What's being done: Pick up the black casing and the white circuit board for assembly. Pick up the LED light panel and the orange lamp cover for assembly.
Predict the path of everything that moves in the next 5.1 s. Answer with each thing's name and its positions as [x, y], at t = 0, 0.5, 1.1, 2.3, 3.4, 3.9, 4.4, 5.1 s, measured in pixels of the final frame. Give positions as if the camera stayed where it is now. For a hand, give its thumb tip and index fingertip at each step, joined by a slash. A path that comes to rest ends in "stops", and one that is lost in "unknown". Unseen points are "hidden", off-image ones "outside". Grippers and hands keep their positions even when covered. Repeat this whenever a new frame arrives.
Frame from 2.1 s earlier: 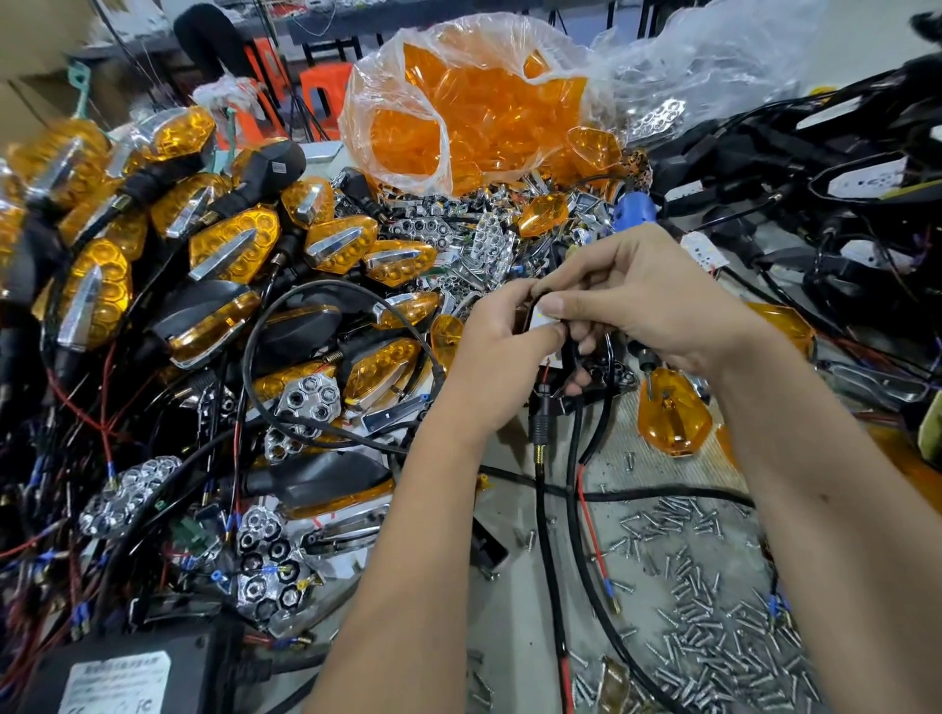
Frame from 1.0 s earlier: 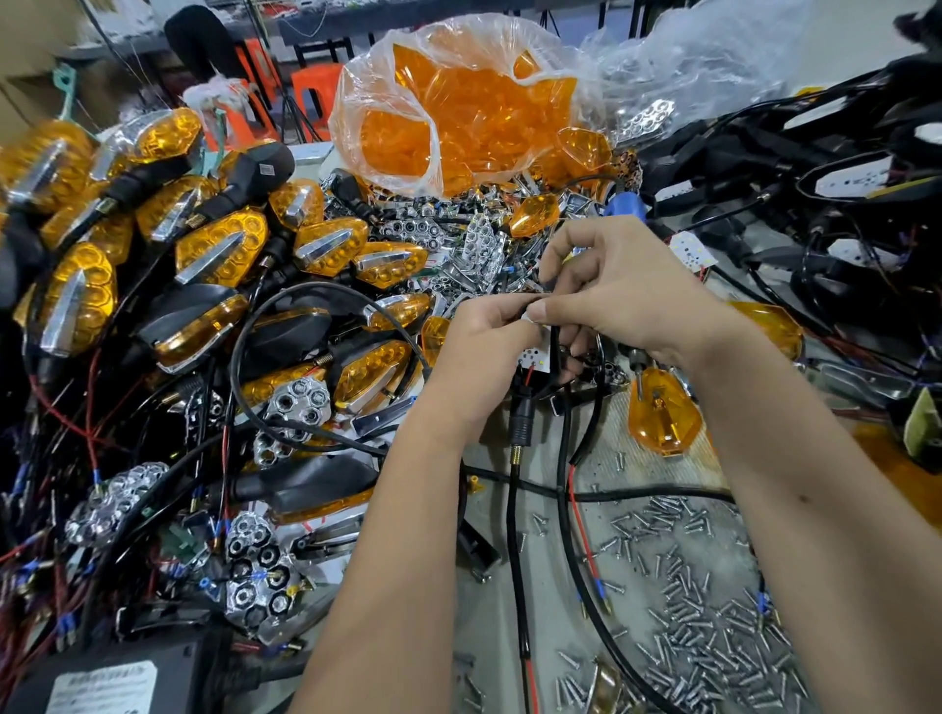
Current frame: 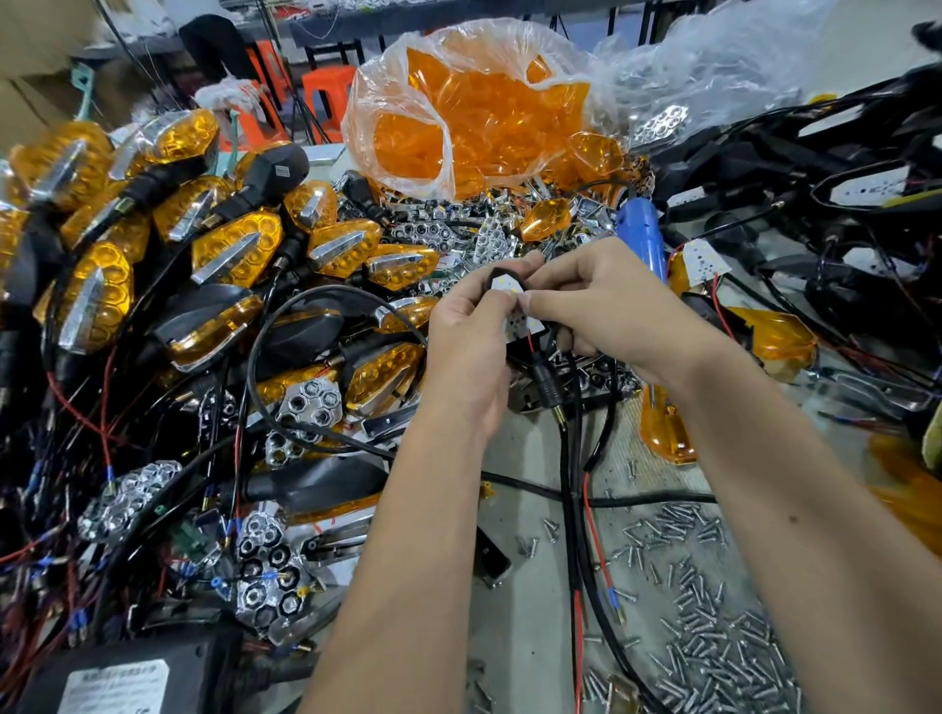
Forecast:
black lamp casing with white circuit board and cable: [518, 314] [518, 332] [526, 344] [523, 345] [521, 357] [519, 357] [516, 357] [518, 348]
chrome LED reflector panel: hidden hidden hidden hidden [530, 326] [521, 323] [511, 318] [510, 325]
left hand: [513, 304]/[534, 282] [506, 324]/[527, 303] [512, 329]/[527, 314] [511, 333]/[524, 319] [520, 323]/[522, 322] [512, 312]/[518, 313] [513, 316]/[515, 316] [496, 309]/[499, 305]
right hand: [522, 299]/[517, 312] [523, 319]/[526, 329] [509, 226]/[520, 238] [536, 235]/[544, 225] [508, 340]/[482, 295] [506, 324]/[496, 300] [498, 311]/[488, 291] [494, 330]/[480, 284]

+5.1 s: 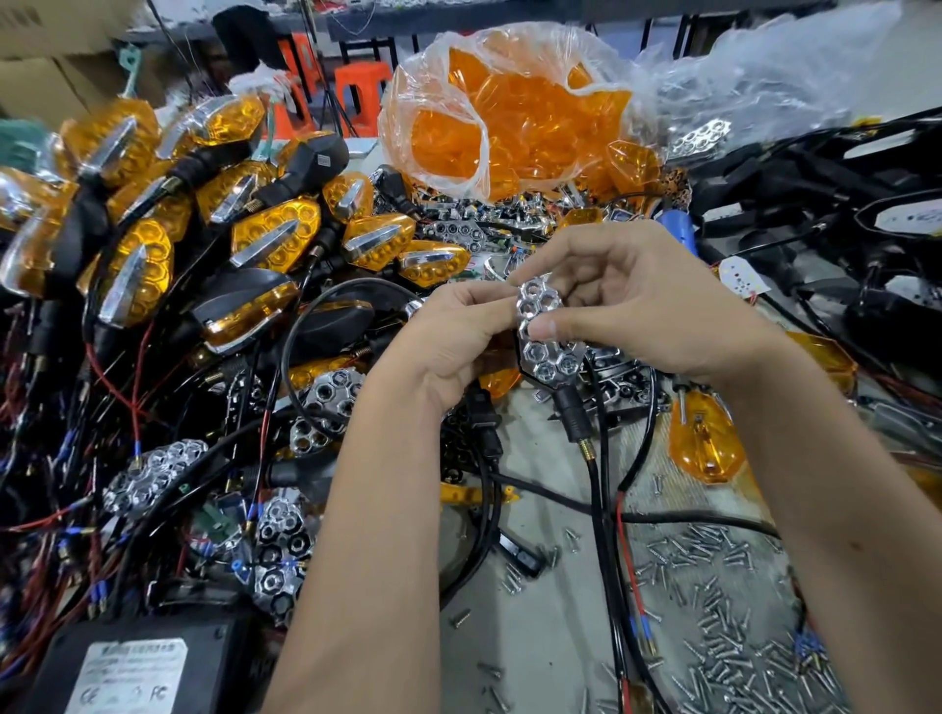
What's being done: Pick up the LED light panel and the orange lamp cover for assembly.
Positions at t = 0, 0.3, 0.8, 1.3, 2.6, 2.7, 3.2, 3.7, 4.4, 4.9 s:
black lamp casing with white circuit board and cable: [546, 353] [546, 324] [561, 288] [579, 290] [574, 294] [571, 297] [566, 301] [569, 280] [525, 301] [558, 314]
chrome LED reflector panel: [546, 330] [539, 306] [552, 285] [570, 286] [567, 290] [564, 293] [559, 299] [562, 274] [520, 283] [557, 300]
orange lamp cover with chrome strip: [705, 437] [705, 437] [705, 437] [705, 437] [705, 437] [705, 437] [705, 437] [705, 437] [705, 437] [769, 385]
left hand: [527, 312]/[529, 309] [529, 294]/[535, 288] [536, 277]/[543, 250] [551, 271]/[552, 248] [564, 279]/[563, 263] [561, 283]/[563, 269] [555, 285]/[557, 268] [566, 260]/[561, 262] [518, 263]/[518, 265] [566, 282]/[565, 280]
right hand: [530, 334]/[518, 286] [530, 324]/[534, 277] [556, 301]/[566, 290] [575, 293]/[591, 291] [570, 293]/[600, 287] [568, 295]/[592, 295] [568, 285]/[580, 305] [573, 282]/[583, 293] [683, 364]/[726, 375] [758, 363]/[741, 351]

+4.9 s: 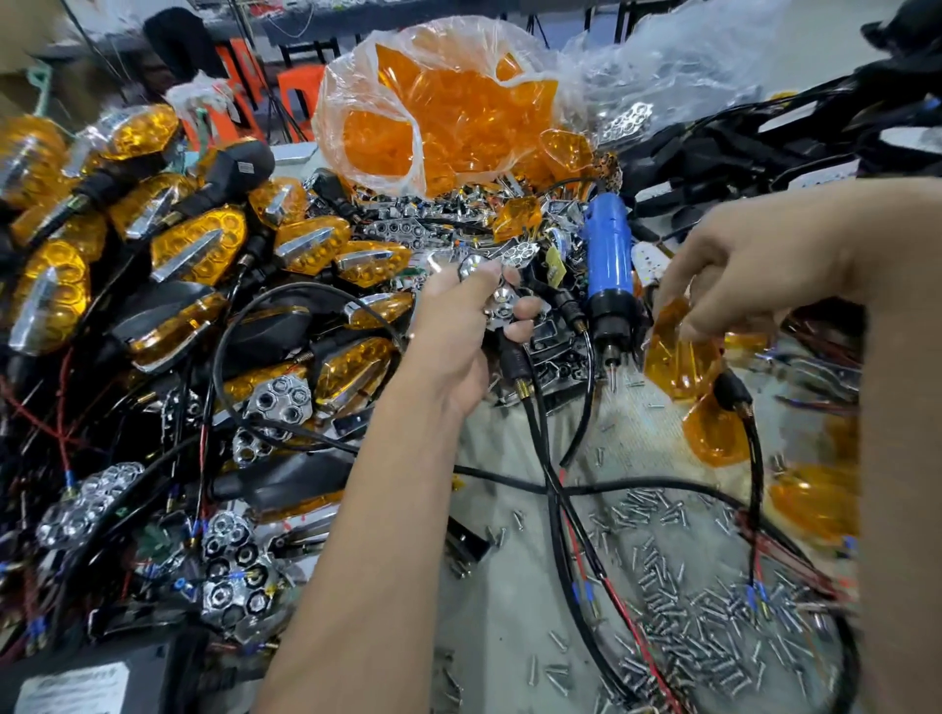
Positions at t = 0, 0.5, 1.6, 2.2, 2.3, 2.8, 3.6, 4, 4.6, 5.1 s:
black lamp casing with white circuit board and cable: [493, 302] [490, 301] [468, 323] [469, 323] [468, 323] [476, 330] [486, 336] [486, 334] [497, 328] [495, 276]
chrome LED reflector panel: [490, 289] [478, 280] [466, 308] hidden hidden hidden hidden hidden hidden hidden
orange lamp cover with chrome strip: [681, 350] [506, 244] [482, 279] [464, 299] [463, 300] [472, 315] [479, 325] [475, 324] [485, 322] [504, 272]
left hand: [497, 270]/[496, 269] [507, 270]/[513, 268] [469, 252]/[509, 277] [444, 231]/[520, 302] [446, 231]/[521, 307] [442, 229]/[529, 320] [443, 228]/[536, 325] [476, 230]/[543, 307] [527, 334]/[498, 278] [514, 266]/[489, 248]
right hand: [681, 332]/[665, 322] [523, 230]/[506, 224] [499, 220]/[483, 239] [501, 264]/[462, 260] [502, 261]/[463, 257] [486, 273]/[481, 276] [482, 279]/[475, 290] [480, 287]/[478, 292] [483, 285]/[473, 269] [521, 253]/[506, 235]

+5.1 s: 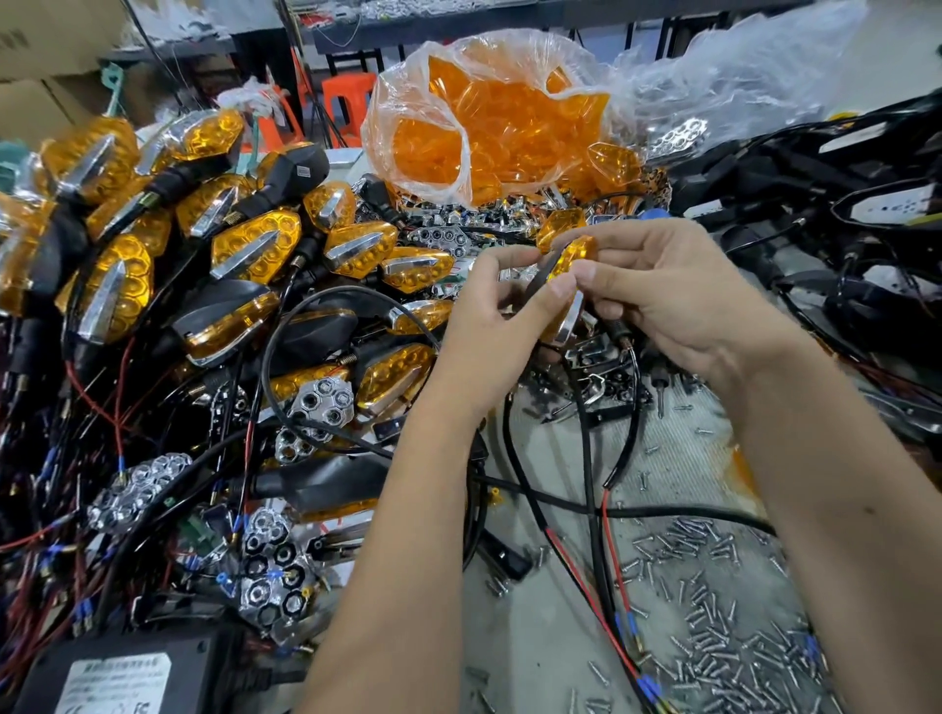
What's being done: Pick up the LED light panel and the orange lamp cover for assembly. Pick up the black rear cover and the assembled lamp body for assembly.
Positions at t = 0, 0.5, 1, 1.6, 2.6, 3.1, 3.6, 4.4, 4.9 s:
black lamp casing with white circuit board and cable: [545, 289] [599, 283] [633, 279] [620, 283] [540, 287] [546, 306] [541, 309] [537, 277] [530, 298]
orange lamp cover with chrome strip: [567, 287] [620, 296] [649, 289] [627, 308] [569, 290] [564, 303] [559, 306] [556, 280] [529, 291]
left hand: [567, 280]/[540, 260] [613, 324]/[582, 260] [627, 294]/[624, 249] [608, 278]/[618, 271] [549, 280]/[558, 280] [522, 291]/[556, 278] [548, 292]/[544, 284] [533, 286]/[528, 257] [501, 222]/[550, 250]
right hand: [575, 267]/[558, 247] [681, 170]/[615, 240] [740, 171]/[679, 248] [707, 171]/[659, 247] [551, 252]/[547, 236] [544, 264]/[556, 258] [545, 248]/[566, 269] [570, 244]/[549, 229] [514, 263]/[506, 231]

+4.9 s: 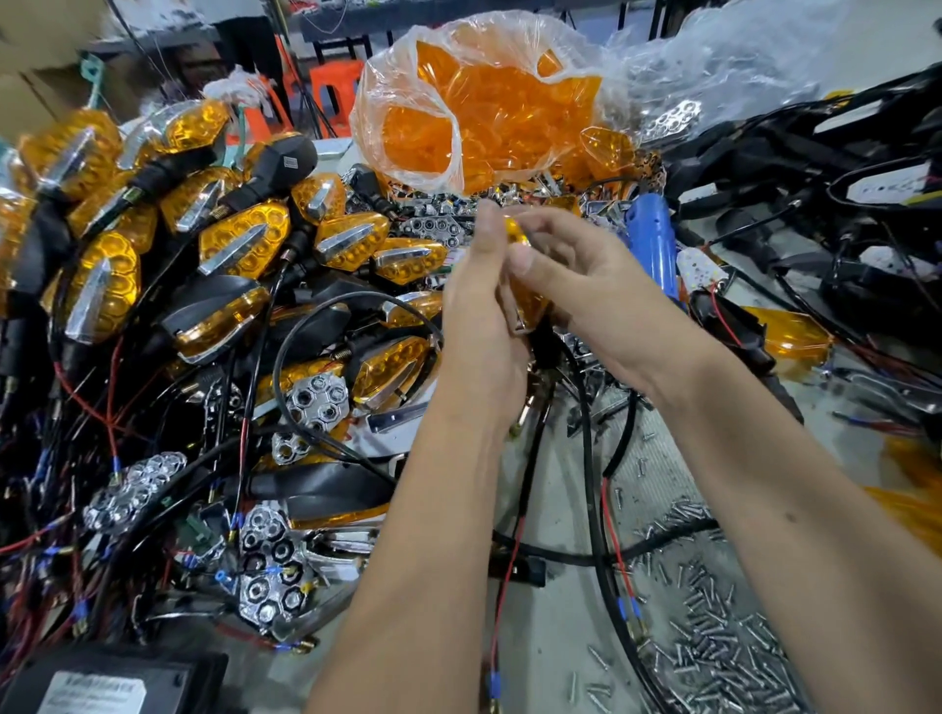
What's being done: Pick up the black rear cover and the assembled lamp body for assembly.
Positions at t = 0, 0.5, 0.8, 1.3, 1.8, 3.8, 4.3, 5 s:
black lamp casing with white circuit board and cable: [524, 287] [510, 256] [506, 268] [513, 295] [494, 345] [492, 295] [517, 282] [547, 266]
orange lamp cover with chrome strip: [523, 280] [497, 275] [505, 289] [524, 269] [496, 323] [486, 296] [507, 282] [531, 264]
left hand: [493, 210]/[543, 238] [460, 237]/[489, 234] [484, 251]/[507, 266] [418, 205]/[516, 228] [394, 208]/[449, 294] [399, 212]/[474, 272] unknown
right hand: [507, 252]/[498, 219] [479, 275]/[508, 280] [480, 290]/[514, 271] [511, 220]/[483, 301] [481, 285]/[489, 351] [528, 232]/[530, 271] unknown

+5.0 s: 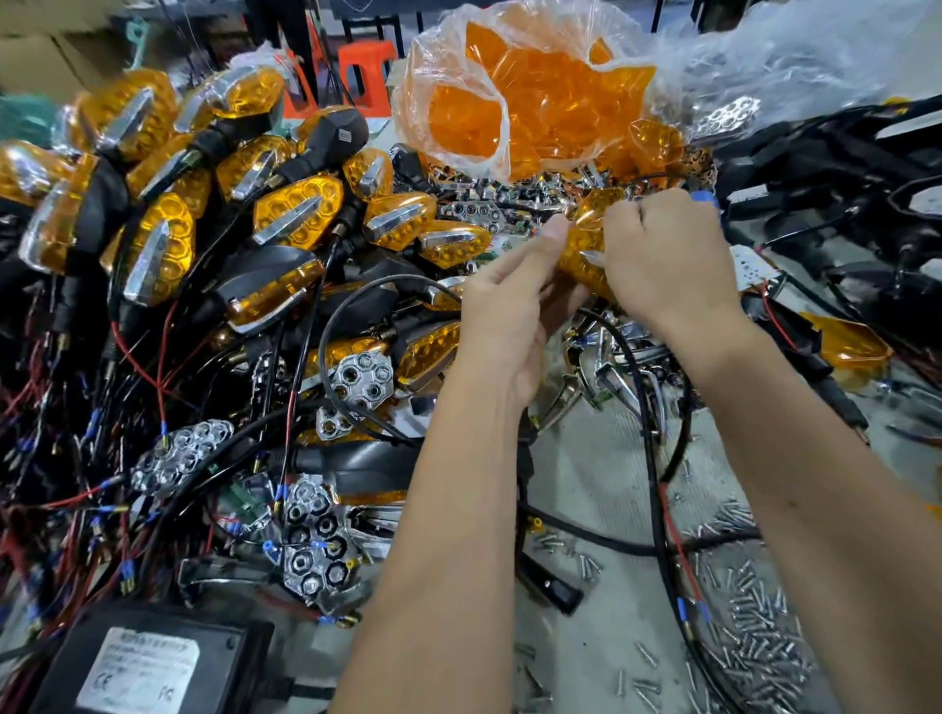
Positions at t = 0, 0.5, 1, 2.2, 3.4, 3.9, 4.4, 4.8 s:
black lamp casing with white circuit board and cable: [603, 258] [607, 259] [598, 269] [577, 310] [619, 276] [621, 275] [604, 249] [595, 255]
orange lamp cover with chrome strip: [587, 255] [596, 266] [585, 280] [576, 323] hidden [617, 287] [595, 266] [590, 281]
left hand: [568, 234]/[576, 253] [575, 248]/[593, 241] [508, 221]/[553, 254] [543, 226]/[606, 272] [601, 265]/[602, 255] [592, 273]/[600, 260] [556, 265]/[556, 239] [549, 256]/[563, 269]
right hand: [631, 200]/[638, 258] [648, 207]/[636, 257] [617, 177]/[602, 261] [613, 243]/[594, 259] [660, 188]/[652, 260] [643, 186]/[633, 265] [585, 280]/[588, 253] [571, 295]/[584, 249]

